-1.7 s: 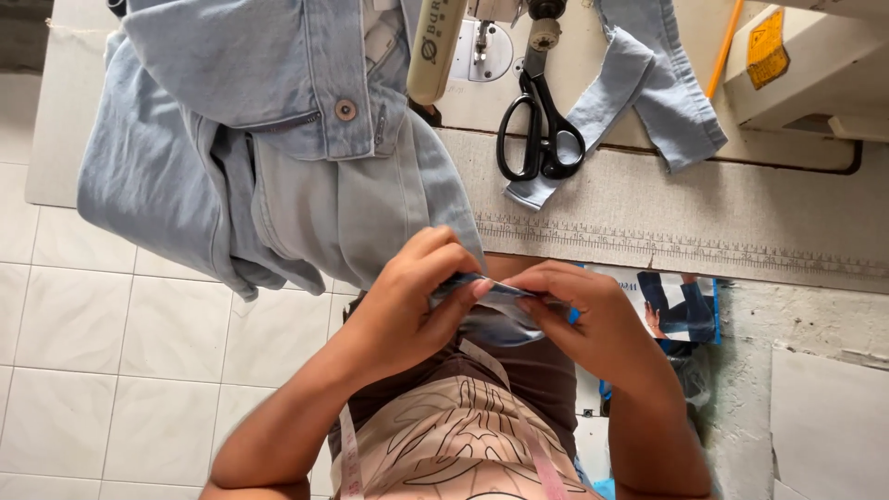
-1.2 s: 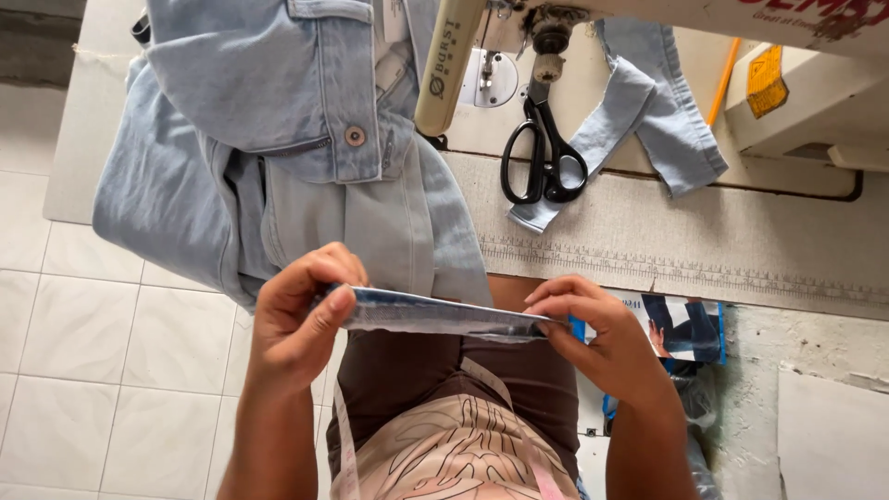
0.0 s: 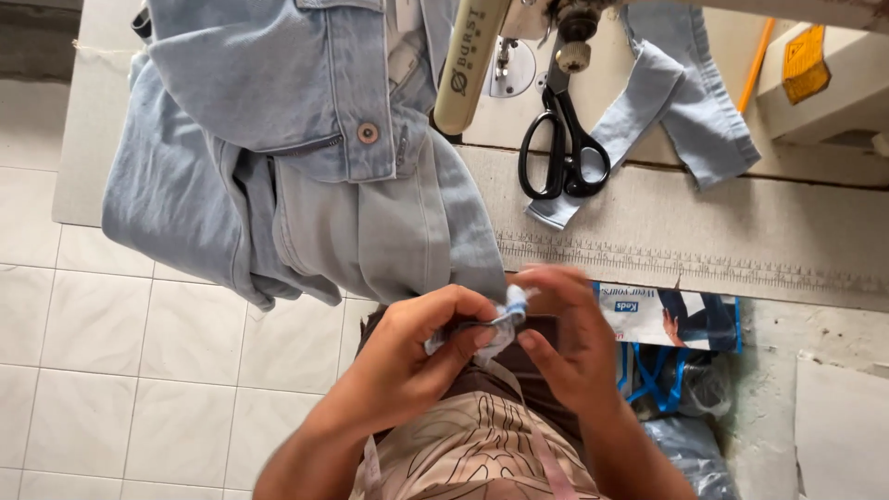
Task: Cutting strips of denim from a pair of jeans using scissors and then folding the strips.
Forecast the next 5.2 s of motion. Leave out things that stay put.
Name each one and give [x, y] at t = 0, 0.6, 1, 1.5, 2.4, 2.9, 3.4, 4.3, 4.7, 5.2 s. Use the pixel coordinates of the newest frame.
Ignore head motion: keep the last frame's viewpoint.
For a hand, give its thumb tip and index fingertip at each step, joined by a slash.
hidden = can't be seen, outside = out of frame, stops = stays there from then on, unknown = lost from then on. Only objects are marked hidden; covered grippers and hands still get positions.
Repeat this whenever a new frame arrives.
narrow denim hem loop: [493, 328] [476, 330] [469, 328] [469, 331] [386, 294] [332, 209] [299, 178] [314, 178] [327, 186] [291, 179]
left hand: [487, 330]/[493, 326] [454, 311]/[466, 273] [472, 311]/[483, 295] [480, 321]/[474, 278] [316, 260]/[308, 227] [210, 139]/[191, 97] [240, 104]/[219, 64] [279, 164]/[259, 94] [294, 198]/[285, 129] [222, 124]/[204, 64]
right hand: [529, 334]/[532, 290] [508, 353]/[499, 322] [530, 334]/[534, 322] [502, 345]/[500, 345] unknown

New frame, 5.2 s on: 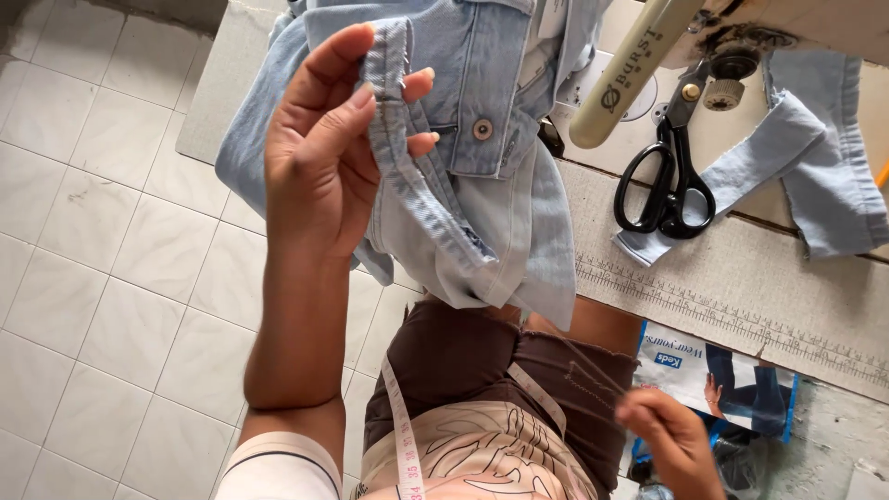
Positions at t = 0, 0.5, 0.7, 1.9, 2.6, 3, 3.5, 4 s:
narrow denim hem loop: [414, 160] [464, 183] [501, 188] [564, 215] [538, 232] [545, 231] [549, 235] [551, 241]
left hand: [371, 96]/[369, 37] [458, 142]/[480, 100] [506, 190]/[523, 145] [573, 257]/[563, 233] [524, 239]/[500, 238] [552, 259]/[529, 264] [548, 267]/[528, 271] [558, 272]/[539, 275]

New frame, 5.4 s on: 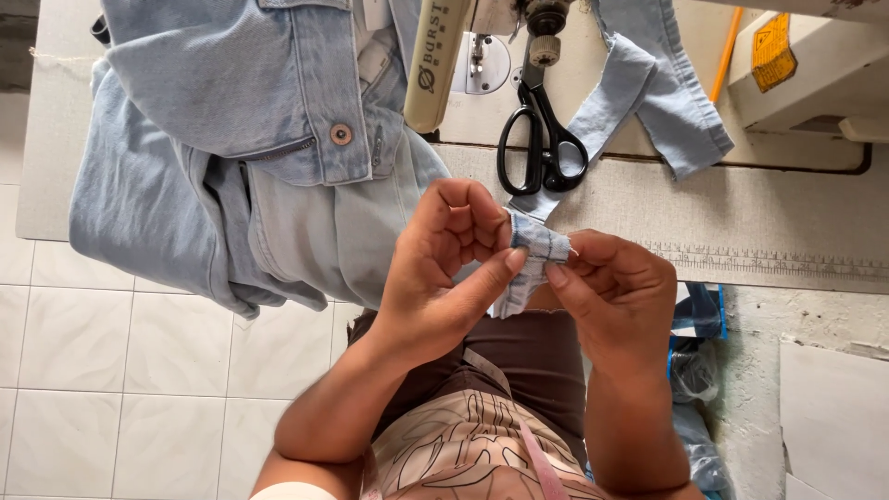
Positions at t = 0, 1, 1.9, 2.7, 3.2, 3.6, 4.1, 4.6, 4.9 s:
narrow denim hem loop: [528, 257] [526, 252] [499, 316] [450, 310] [491, 308] [366, 389] [694, 207] [822, 188] [822, 188]
thin plain denim strip: [594, 119] [594, 119] [594, 119] [594, 119] [594, 119] [594, 119] [594, 119] [625, 73] [684, 105]
left hand: [519, 253]/[493, 225] [507, 251]/[487, 231] [444, 321]/[412, 329] [431, 284]/[454, 272] [433, 379]/[403, 372] [290, 371]/[257, 375] [521, 269]/[567, 223] [602, 88]/[657, 47] [664, 126]/[675, 125]
right hand: [552, 274]/[567, 242] [557, 268]/[567, 233] [569, 301]/[547, 283] [480, 308]/[460, 296] [563, 239]/[551, 220] [483, 421]/[507, 420] [785, 191]/[813, 205] [823, 187]/[878, 169] [701, 157]/[736, 127]

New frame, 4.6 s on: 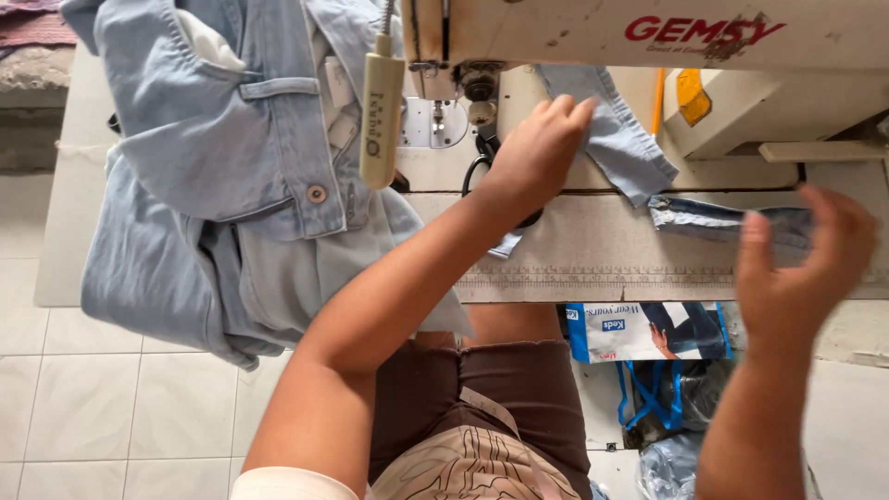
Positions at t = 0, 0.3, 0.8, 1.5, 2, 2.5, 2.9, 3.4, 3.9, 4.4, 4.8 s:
wide hemmed denim strip: [622, 139] [630, 141] [738, 237] [574, 157] [574, 157] [601, 176] [606, 163] [636, 205] [507, 272] [562, 248] [530, 261]
thin plain denim strip: [572, 125] [605, 152] [531, 281] [527, 208] [527, 208] [527, 208] [527, 208] [527, 208] [595, 406] hidden hidden
small black thread snips: [114, 124] [114, 124] [114, 124] [114, 124] [215, 156] [315, 188] [393, 213] [399, 221] stops
left hand: [554, 139]/[594, 103] [590, 174]/[598, 172] [505, 295]/[512, 280] [388, 192]/[296, 127] [88, 117]/[75, 89] unknown
right hand: [760, 210]/[800, 192] [651, 191]/[676, 163] [726, 250]/[799, 223] [521, 207]/[527, 187] [467, 266]/[462, 242] [646, 232]/[660, 217] [621, 201]/[653, 209] [679, 283]/[699, 205] [620, 409]/[622, 395] [572, 276]/[590, 266] [544, 289]/[546, 266]

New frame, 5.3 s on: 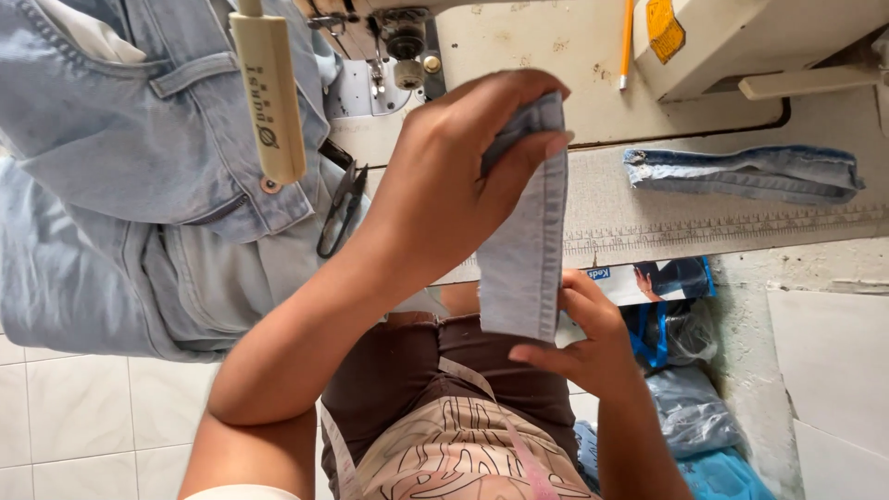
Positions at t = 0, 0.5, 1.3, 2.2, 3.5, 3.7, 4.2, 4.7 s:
wide hemmed denim strip: [525, 229] [538, 203] [532, 195] [522, 207] [588, 204] [580, 204] [543, 183] [550, 163]
left hand: [555, 134]/[552, 90] [545, 91]/[558, 75] [517, 91]/[554, 71] [505, 244]/[494, 187] [548, 285]/[548, 241] [538, 315]/[545, 270] [505, 271]/[503, 231] [519, 260]/[532, 227]
right hand: [518, 351]/[528, 306] [569, 300]/[567, 291] [575, 289]/[568, 274] [553, 199]/[609, 166] [668, 159]/[680, 120] [658, 107]/[673, 86] [587, 100]/[597, 82] [589, 112]/[600, 67]

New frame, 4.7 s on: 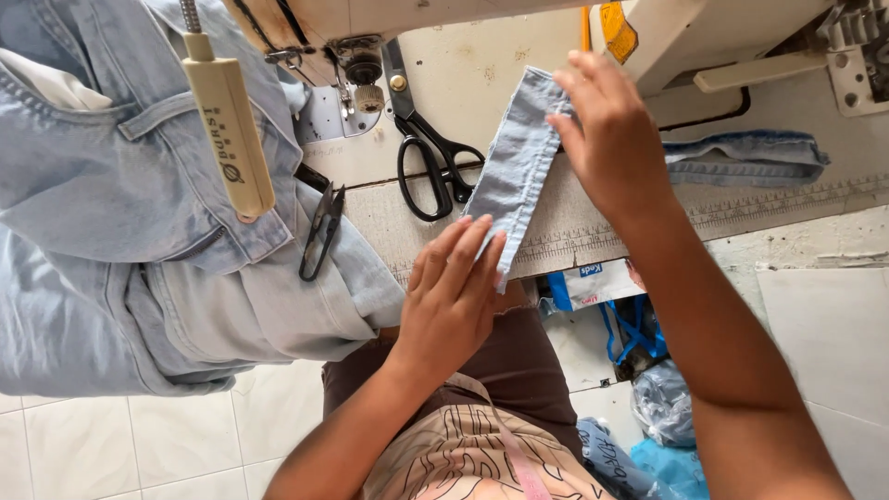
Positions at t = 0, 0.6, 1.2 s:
left hand: [496, 271]/[505, 238] [490, 290]/[518, 262] [507, 287]/[519, 259]
right hand: [554, 119]/[559, 76] [540, 158]/[534, 114] [558, 160]/[537, 161]

